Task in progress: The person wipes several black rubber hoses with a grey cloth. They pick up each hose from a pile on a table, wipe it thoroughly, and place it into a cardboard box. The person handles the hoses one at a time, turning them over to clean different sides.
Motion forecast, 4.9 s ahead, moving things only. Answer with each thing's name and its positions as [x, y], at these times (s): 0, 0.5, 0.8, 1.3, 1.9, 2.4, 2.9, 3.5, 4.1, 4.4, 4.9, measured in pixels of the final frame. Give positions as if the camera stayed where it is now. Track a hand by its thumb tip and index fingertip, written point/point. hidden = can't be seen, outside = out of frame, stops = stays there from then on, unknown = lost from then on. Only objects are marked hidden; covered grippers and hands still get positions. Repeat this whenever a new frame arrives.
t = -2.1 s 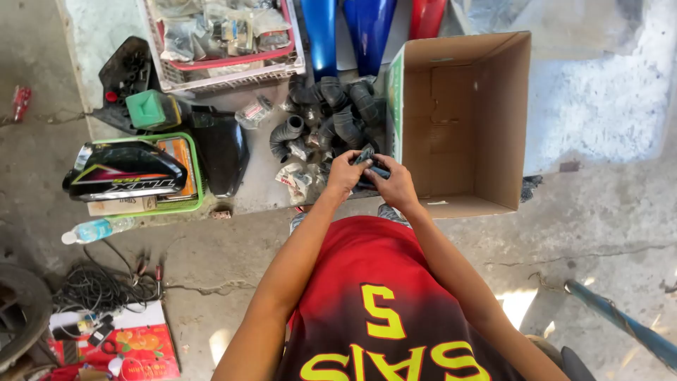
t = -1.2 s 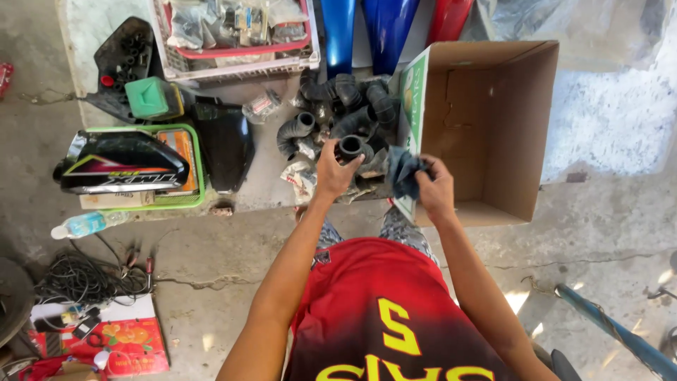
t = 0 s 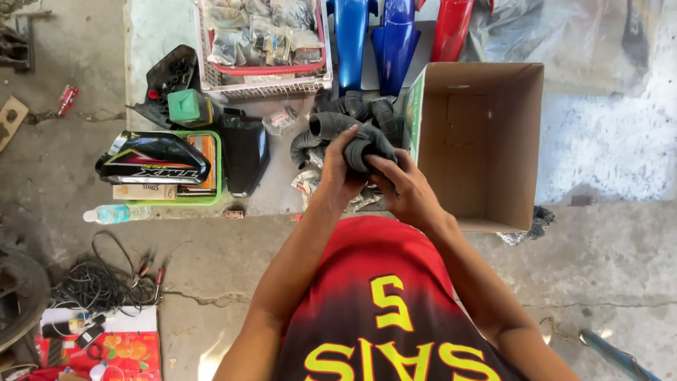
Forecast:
grey cloth: [377, 146] [381, 166] [376, 201] [383, 173] [395, 159] [406, 141] [395, 110] [397, 125] [398, 123] [418, 126] [400, 100]
curved black rubber hose: [347, 134] [339, 121] [352, 114] [339, 122] [348, 118] [361, 120] [373, 127] [379, 140] [373, 135] [379, 127] [375, 121]
left hand: [350, 128]/[367, 130] [357, 123]/[349, 112] [369, 122]/[360, 101] [355, 122]/[344, 109] [358, 117]/[371, 121] [380, 127]/[364, 104] [379, 142]/[376, 118] [390, 160]/[376, 115] [387, 157]/[375, 115] [381, 138]/[367, 109] [378, 144]/[361, 111]
right hand: [373, 172]/[368, 156] [378, 181]/[372, 160] [380, 183]/[371, 187] [391, 176]/[374, 160] [391, 172]/[393, 141] [419, 127]/[413, 111] [378, 126]/[387, 89] [375, 136]/[378, 111] [377, 126]/[383, 91] [420, 100]/[405, 95] [422, 104]/[388, 103]

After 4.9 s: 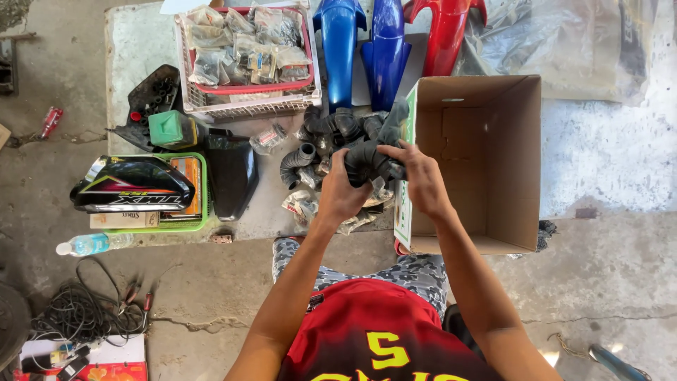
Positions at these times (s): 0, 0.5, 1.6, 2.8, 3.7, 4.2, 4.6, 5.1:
grey cloth: [387, 143] [366, 130] [403, 187] [400, 158] [374, 134] [399, 167] [393, 154] [424, 146]
curved black rubber hose: [363, 163] [355, 162] [363, 168] [368, 159] [358, 140] [372, 156] [371, 150] [369, 120]
left hand: [368, 183]/[350, 149] [367, 175]/[346, 146] [360, 188]/[356, 145] [353, 179]/[353, 140] [350, 164]/[353, 124] [357, 174]/[372, 133] [355, 171]/[370, 125] [355, 127]/[342, 109]
right hand: [409, 147]/[376, 146] [376, 159]/[379, 135] [385, 180]/[373, 170] [382, 146]/[383, 162] [368, 159]/[379, 142] [372, 181]/[376, 161] [377, 174]/[383, 150] [387, 146]/[397, 136]

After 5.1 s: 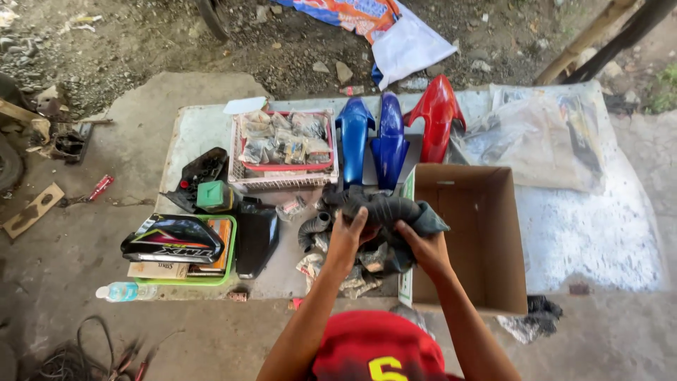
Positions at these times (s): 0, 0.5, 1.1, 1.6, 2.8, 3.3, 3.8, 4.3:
grey cloth: [417, 226] [401, 205] [400, 207] [400, 206] [419, 211] [421, 208] [423, 213] [422, 232]
curved black rubber hose: [376, 207] [371, 203] [376, 197] [374, 195] [373, 229] [379, 223] [375, 227] [389, 220]
left hand: [365, 211]/[354, 201] [383, 200]/[367, 180] [379, 193]/[377, 176] [371, 187]/[370, 168] [356, 207]/[332, 187] [372, 208]/[347, 192] [361, 201]/[344, 189] [387, 212]/[356, 185]
right hand: [390, 223]/[396, 220] [401, 184]/[382, 193] [391, 205]/[385, 194] [397, 204]/[388, 203] [425, 196]/[413, 206] [426, 199]/[425, 192] [429, 199]/[412, 219] [412, 215]/[430, 193]

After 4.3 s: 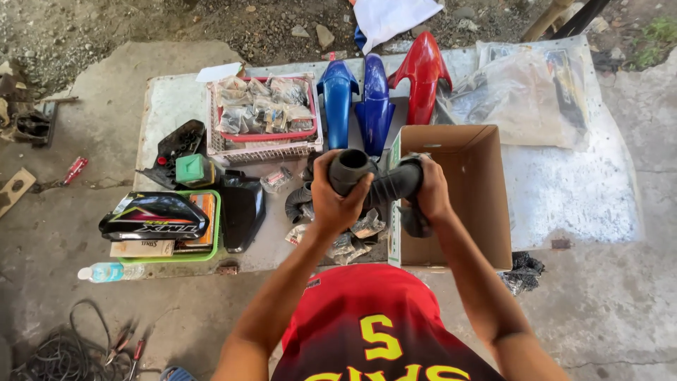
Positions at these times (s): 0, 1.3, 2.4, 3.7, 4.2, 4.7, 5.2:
grey cloth: [410, 196] [349, 181] [380, 173] [385, 177] [394, 165] [372, 179] [381, 206]
curved black rubber hose: [377, 184] [364, 156] [362, 170] [364, 170] [360, 159] [363, 160] [355, 143]
left hand: [374, 174]/[342, 149] [325, 156]/[323, 164] [352, 165]/[338, 157] [357, 164]/[334, 151] [362, 175]/[333, 149] [375, 187]/[354, 161] [362, 181]/[370, 161]
right hand: [400, 179]/[417, 155] [347, 207]/[341, 182] [383, 175]/[386, 169] [381, 180]/[390, 172] [386, 173]/[390, 163] [382, 196]/[377, 189] [374, 231]/[377, 226]

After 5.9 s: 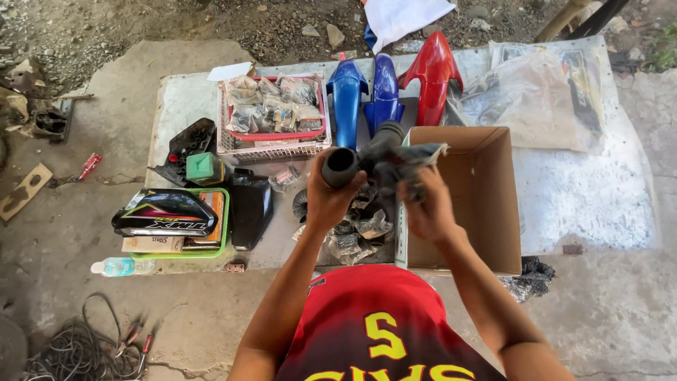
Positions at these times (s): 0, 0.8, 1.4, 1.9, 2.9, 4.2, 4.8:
grey cloth: [404, 167] [399, 169] [402, 178] [401, 168] [383, 177] [389, 174] [410, 169]
curved black rubber hose: [366, 157] [349, 157] [349, 157] [359, 158] [378, 172] [375, 180] [378, 186]
left hand: [365, 175]/[345, 154] [314, 166]/[321, 153] [318, 169]/[309, 152] [325, 171]/[331, 154] [359, 178]/[364, 180] [373, 197]/[363, 188] [388, 202]/[367, 183]
right hand: [396, 183]/[396, 188] [400, 183]/[413, 142] [417, 180]/[417, 142] [401, 151]/[395, 148] [384, 166]/[386, 173] [400, 148]/[399, 155] [403, 144]/[407, 150]

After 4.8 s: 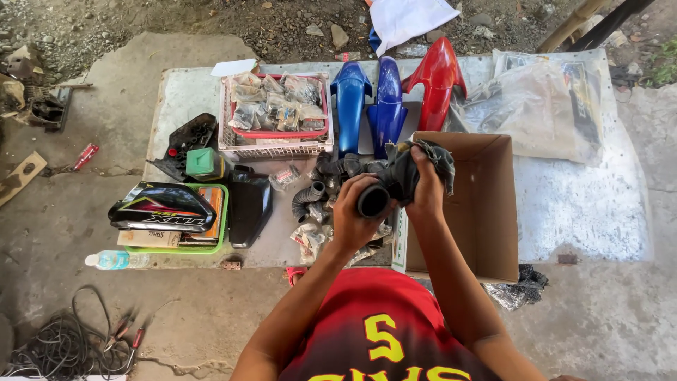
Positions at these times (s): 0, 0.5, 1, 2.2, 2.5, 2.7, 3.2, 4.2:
grey cloth: [421, 169] [397, 182] [414, 185] [432, 186] [429, 186] [430, 186] [428, 190] [436, 195]
curved black rubber hose: [387, 184] [384, 169] [388, 177] [375, 171] [374, 175] [373, 175] [370, 184] [383, 180]
left hand: [396, 201]/[377, 181] [364, 176]/[367, 180] [380, 194]/[374, 191] [339, 162]/[335, 173] [348, 167]/[342, 169] [351, 167]/[349, 165] [349, 172]/[351, 175] [363, 175]/[361, 173]
right hand: [416, 144]/[419, 150] [374, 173]/[382, 178] [390, 174]/[389, 183] [407, 175]/[406, 173] [396, 175]/[404, 172] [396, 179]/[401, 171] [407, 201]/[406, 181] [415, 184]/[417, 179]

